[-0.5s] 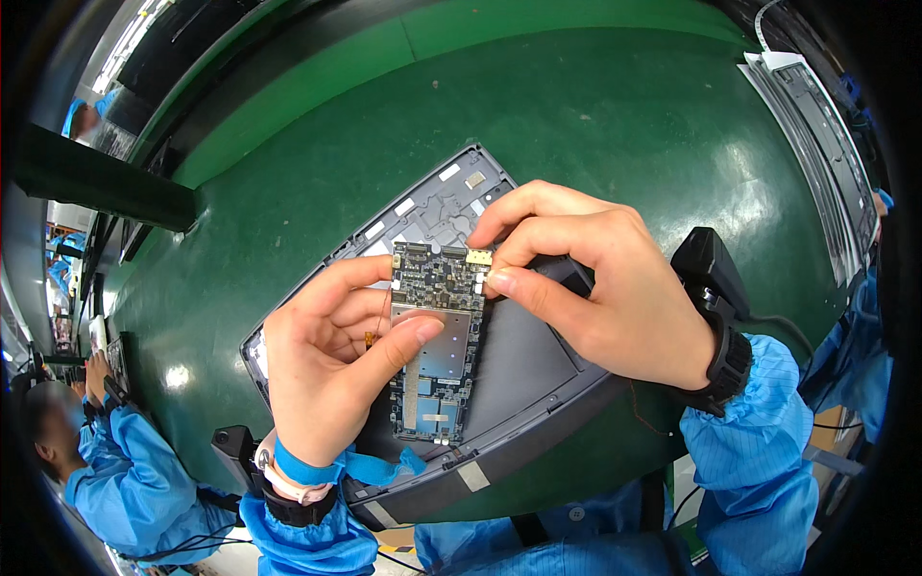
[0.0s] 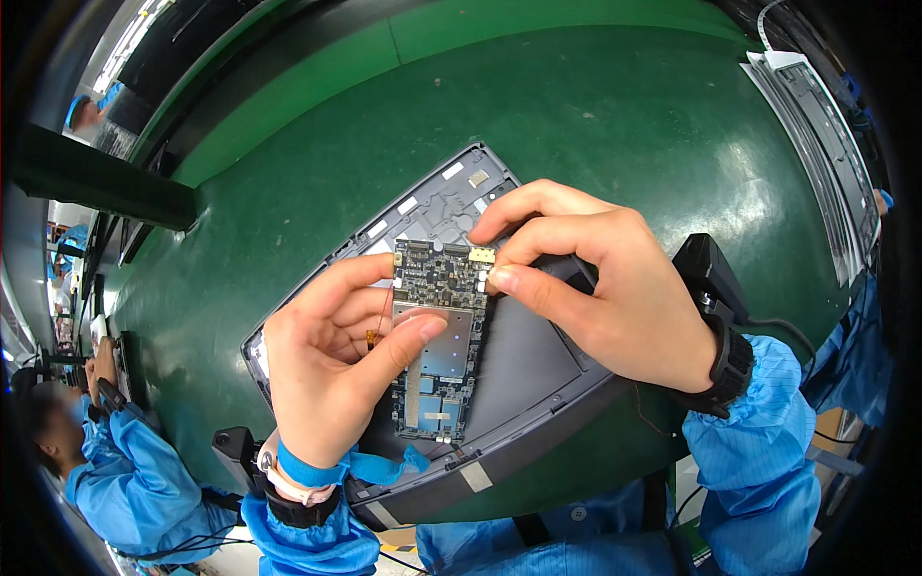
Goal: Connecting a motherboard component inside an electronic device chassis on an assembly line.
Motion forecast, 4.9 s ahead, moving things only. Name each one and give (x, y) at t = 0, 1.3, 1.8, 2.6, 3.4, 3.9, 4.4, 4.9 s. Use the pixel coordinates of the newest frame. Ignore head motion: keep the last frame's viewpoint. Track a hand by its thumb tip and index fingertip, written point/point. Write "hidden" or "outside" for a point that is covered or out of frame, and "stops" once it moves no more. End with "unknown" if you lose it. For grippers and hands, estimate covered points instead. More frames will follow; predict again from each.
motherboard with metal shield: (438, 338) (453, 305) (451, 304) (458, 311) stops
thin wire with small white connector: (488, 276) (488, 282) (490, 281) (507, 252) stops
left hand: (431, 323)/(406, 259) (470, 291)/(465, 276) (474, 292)/(467, 278) (467, 288)/(456, 256) (468, 297)/(460, 260) stops
right hand: (511, 281)/(507, 283) (509, 280)/(507, 286) (522, 277)/(519, 268) (532, 257)/(531, 251) (533, 256)/(532, 250) (534, 258)/(533, 252) (536, 259)/(537, 256) (539, 261)/(540, 260)

